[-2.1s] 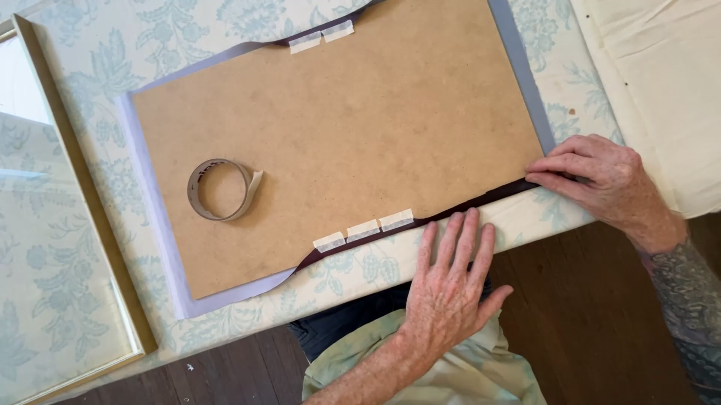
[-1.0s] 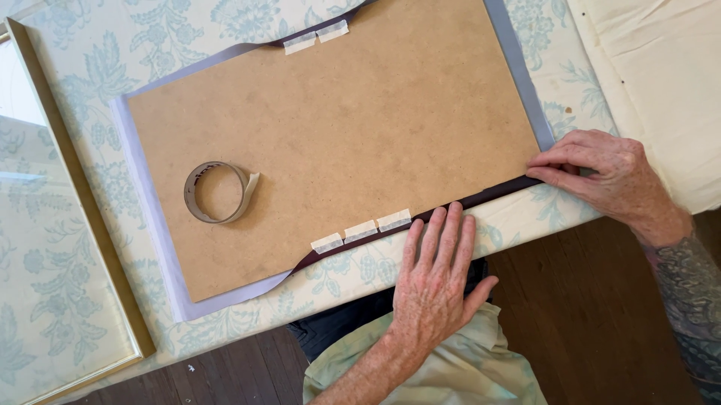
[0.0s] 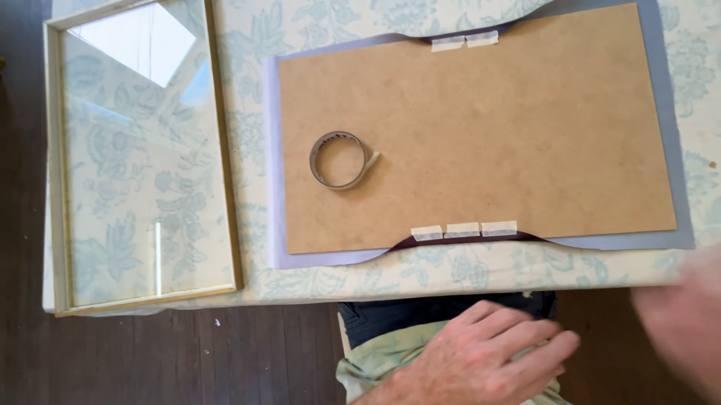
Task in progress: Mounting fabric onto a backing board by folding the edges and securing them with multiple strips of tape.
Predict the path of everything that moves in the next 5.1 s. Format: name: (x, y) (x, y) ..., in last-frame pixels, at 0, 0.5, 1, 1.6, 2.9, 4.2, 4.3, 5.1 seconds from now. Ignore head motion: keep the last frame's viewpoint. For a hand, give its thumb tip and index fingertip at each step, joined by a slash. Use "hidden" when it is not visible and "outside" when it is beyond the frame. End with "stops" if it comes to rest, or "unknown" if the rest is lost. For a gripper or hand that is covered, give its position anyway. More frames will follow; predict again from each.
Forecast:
nearly empty masking tape roll: (339, 160) (339, 160) (331, 160) (387, 176) (398, 192) (457, 180) (457, 176) (398, 159)
short strip of masking tape: hidden hidden hidden hidden (453, 202) (514, 175) (517, 178) (568, 262)
left hand: (562, 356)/(573, 337) (488, 319)/(489, 304) (354, 184)/(356, 171) (411, 205)/(411, 186) (430, 214)/(446, 192) (489, 181)/(487, 182) (500, 168)/(494, 184) (496, 234)/(505, 211)

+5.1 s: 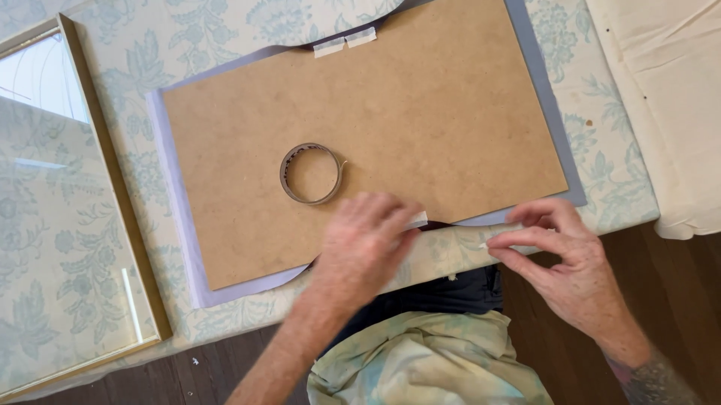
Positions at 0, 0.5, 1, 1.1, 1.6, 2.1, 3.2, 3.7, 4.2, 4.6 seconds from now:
short strip of masking tape: (483, 245) (450, 243) (441, 228) (440, 225) (439, 225) (439, 221) stops
purple fabric: (490, 219) (490, 219) (436, 225) (435, 224) (461, 224) (467, 223) (478, 218) stops
left hand: (415, 230)/(417, 207) (440, 247)/(447, 222) (420, 220)/(431, 205) (418, 218)/(432, 205) (422, 219)/(430, 213) (425, 221)/(433, 218) (426, 236)/(434, 215) (433, 222)/(434, 216) (423, 216)/(434, 205) (431, 221)/(435, 203)
right hand: (496, 252)/(491, 244) (457, 245)/(460, 233) (449, 230)/(454, 219) (452, 228)/(455, 216) (454, 230)/(455, 216) (453, 222)/(454, 209) stops

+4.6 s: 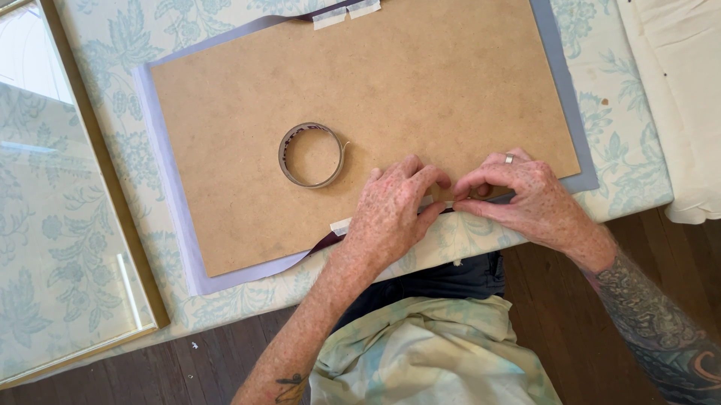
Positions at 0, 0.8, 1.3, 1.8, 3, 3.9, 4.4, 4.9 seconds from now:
purple fabric: (496, 199) (497, 202) (499, 205) (500, 205) (452, 213) stops
left hand: (438, 207)/(443, 188) (445, 202)/(441, 198) (412, 215)/(444, 197) (422, 205)/(441, 204) (441, 200)/(436, 201) (438, 194)/(431, 194) (439, 193)/(431, 193) (440, 192)/(435, 188)
right hand: (457, 206)/(459, 196) (469, 218)/(459, 193) (464, 207)/(458, 190) (467, 210)/(464, 196) (463, 204)/(473, 197) (453, 197)/(485, 194) (454, 199)/(478, 200) (453, 198)/(471, 198)

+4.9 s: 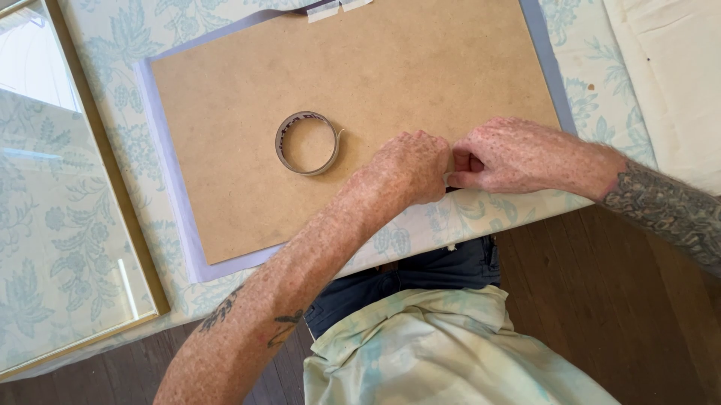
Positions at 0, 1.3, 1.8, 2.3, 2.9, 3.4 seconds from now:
purple fabric: (453, 189) (477, 183) (505, 184) stops
left hand: (439, 178)/(434, 175) (437, 189)/(415, 140) (418, 154)/(422, 147) (447, 227)/(433, 181) (464, 231)/(437, 178) (480, 236)/(447, 169)
right hand: (452, 181)/(469, 182) (459, 186)/(490, 176) (478, 165)/(503, 172) (468, 198)/(441, 174) (491, 190)/(473, 165) (492, 205)/(465, 172)

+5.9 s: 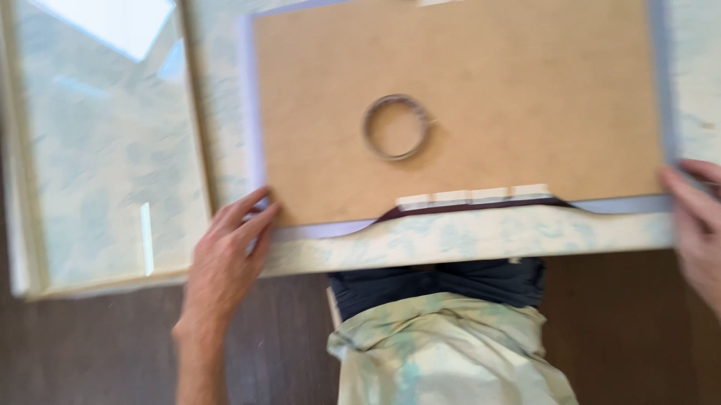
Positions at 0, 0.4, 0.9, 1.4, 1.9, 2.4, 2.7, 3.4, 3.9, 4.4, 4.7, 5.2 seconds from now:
nearly empty masking tape roll: (395, 127) (395, 127) (395, 127) (395, 127) (395, 127) (395, 127) (399, 123) (409, 129) (474, 162) (455, 151) (456, 165) (452, 174)
short strip of masking tape: hidden hidden hidden hidden hidden hidden hidden hidden hidden (509, 199) (517, 235) (529, 195)
left hand: (269, 228)/(279, 207) (274, 223)/(285, 203) (277, 235)/(291, 212) (288, 246)/(290, 217) (302, 237)/(299, 222) (385, 196)/(389, 181) (390, 172)/(400, 148) (406, 174)/(422, 152) (466, 199)/(486, 189) (484, 188)/(480, 177) (494, 200)/(494, 198) (491, 208)/(494, 192)

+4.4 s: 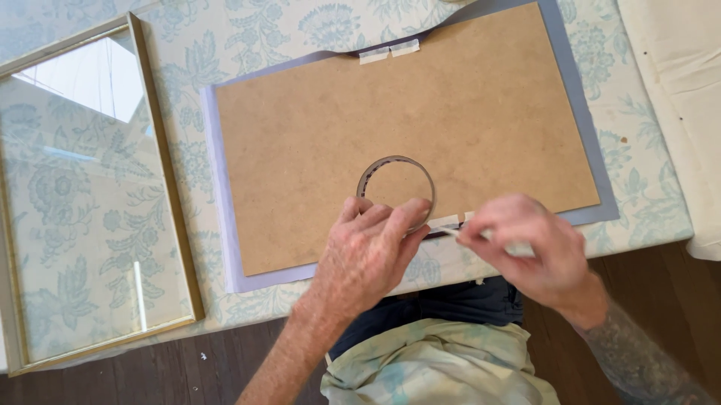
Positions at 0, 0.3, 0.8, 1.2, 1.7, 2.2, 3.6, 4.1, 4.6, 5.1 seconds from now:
nearly empty masking tape roll: (395, 194) (391, 209) (397, 214) (407, 211) (359, 163) (366, 168) stops
short strip of masking tape: (447, 232) (452, 266) (465, 225) (470, 222) (433, 325) (516, 282) (569, 193) (553, 180) (551, 182) (549, 172)
purple fabric: (575, 216) (575, 216) (575, 216) (575, 216) (575, 216) (575, 216) (578, 207) (577, 202) (577, 203) (567, 201)
left hand: (425, 224)/(420, 215) (428, 237)/(426, 236) (435, 241)/(436, 226) (446, 227)/(445, 227) (389, 177)/(402, 156) (458, 242)/(461, 201) (526, 216)/(561, 185) (522, 216)/(539, 153) (521, 219)/(539, 153) (520, 212)/(535, 147)
right hand: (467, 243)/(490, 245) (472, 305)/(482, 302) (451, 238)/(456, 213) (454, 227)/(464, 214) (444, 327)/(432, 322) (518, 292)/(530, 256) (587, 219)/(596, 197) (600, 213)/(600, 198) (620, 211)/(607, 196) (602, 206)/(604, 196)

